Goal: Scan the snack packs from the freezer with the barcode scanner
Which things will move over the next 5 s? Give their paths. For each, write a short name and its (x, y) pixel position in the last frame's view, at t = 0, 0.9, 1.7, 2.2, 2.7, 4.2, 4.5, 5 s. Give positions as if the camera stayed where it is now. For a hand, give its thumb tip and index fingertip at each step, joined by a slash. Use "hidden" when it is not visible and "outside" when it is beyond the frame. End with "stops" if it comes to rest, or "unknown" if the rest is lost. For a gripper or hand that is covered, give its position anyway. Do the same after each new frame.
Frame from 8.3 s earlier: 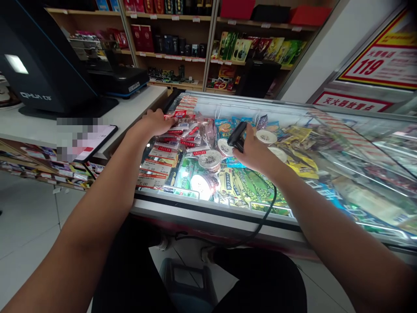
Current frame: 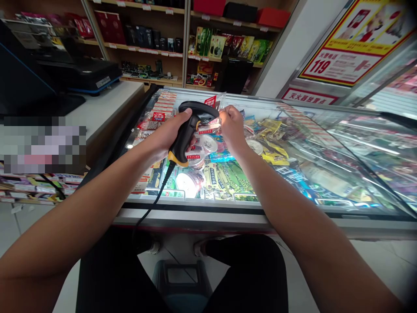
clear snack pack with red label: hidden hidden (200, 136) (208, 117) (215, 113) hidden hidden hidden
clear snack pack with red label: hidden hidden hidden hidden hidden (194, 142) (196, 139) (212, 114)
left hand: (193, 101)/(202, 126) (185, 98)/(195, 126) unknown
right hand: (220, 109)/(223, 117) (227, 107)/(229, 114) (207, 125)/(208, 129) (217, 116)/(220, 116) (224, 112)/(225, 112) (209, 120)/(210, 123) (202, 130)/(203, 128) (222, 108)/(222, 105)

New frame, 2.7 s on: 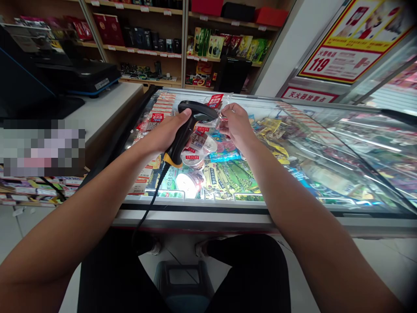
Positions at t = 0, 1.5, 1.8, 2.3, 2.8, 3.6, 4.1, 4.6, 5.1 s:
clear snack pack with red label: hidden (193, 142) (195, 139) (211, 113) (218, 110) (235, 126) (235, 126) hidden hidden
clear snack pack with red label: hidden hidden hidden hidden hidden (191, 145) (193, 144) (219, 114) (220, 128)
left hand: (188, 107)/(197, 131) (191, 112)/(194, 130) (191, 111)/(194, 131) (188, 108)/(190, 131) (188, 105)/(191, 126) (188, 112)/(188, 128) (189, 114)/(189, 126) (191, 113)/(191, 132) unknown
right hand: (222, 112)/(224, 111) (208, 120)/(209, 123) (201, 130)/(202, 128) (221, 107)/(220, 105) (229, 104)/(227, 101) (197, 137)/(204, 139) (196, 141)/(204, 143) (225, 103)/(231, 111) unknown

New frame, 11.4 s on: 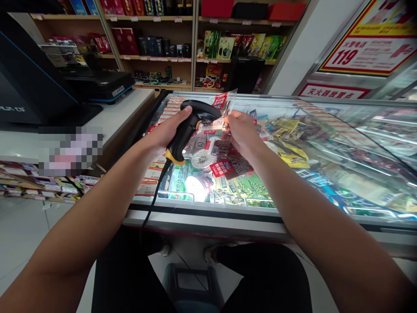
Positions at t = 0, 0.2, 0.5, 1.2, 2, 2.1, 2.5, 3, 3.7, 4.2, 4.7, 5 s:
black and yellow barcode scanner: (188, 124) (188, 124) (185, 121) (175, 126) (185, 121) (186, 126) (188, 127) (178, 125) (178, 127) (178, 116) (179, 120) (180, 122)
clear snack pack with red label: (218, 113) (219, 113) (218, 112) (248, 128) stops
clear snack pack with red label: hidden hidden hidden (187, 143) (211, 122) (215, 121) (219, 122) (229, 137) hidden hidden hidden hidden
clear snack pack with red label: hidden hidden hidden hidden hidden hidden hidden (189, 135) (191, 136) (204, 123) (215, 144) (216, 145)
left hand: (192, 101)/(199, 123) (192, 102)/(199, 126) (185, 102)/(192, 121) (183, 110)/(182, 124) (188, 100)/(195, 122) (191, 104)/(194, 127) (193, 107)/(191, 133) (184, 110)/(184, 126) (185, 111)/(188, 128) (180, 99)/(188, 118) unknown
right hand: (223, 120)/(229, 122) (223, 120)/(228, 121) (225, 119)/(228, 122) (190, 145)/(191, 144) (216, 119)/(217, 121) (218, 118)/(220, 119) (222, 120)/(224, 119) (242, 114)/(240, 117) (201, 131)/(206, 130) (220, 114)/(222, 124) (221, 124)/(231, 131) (226, 127)/(240, 134)

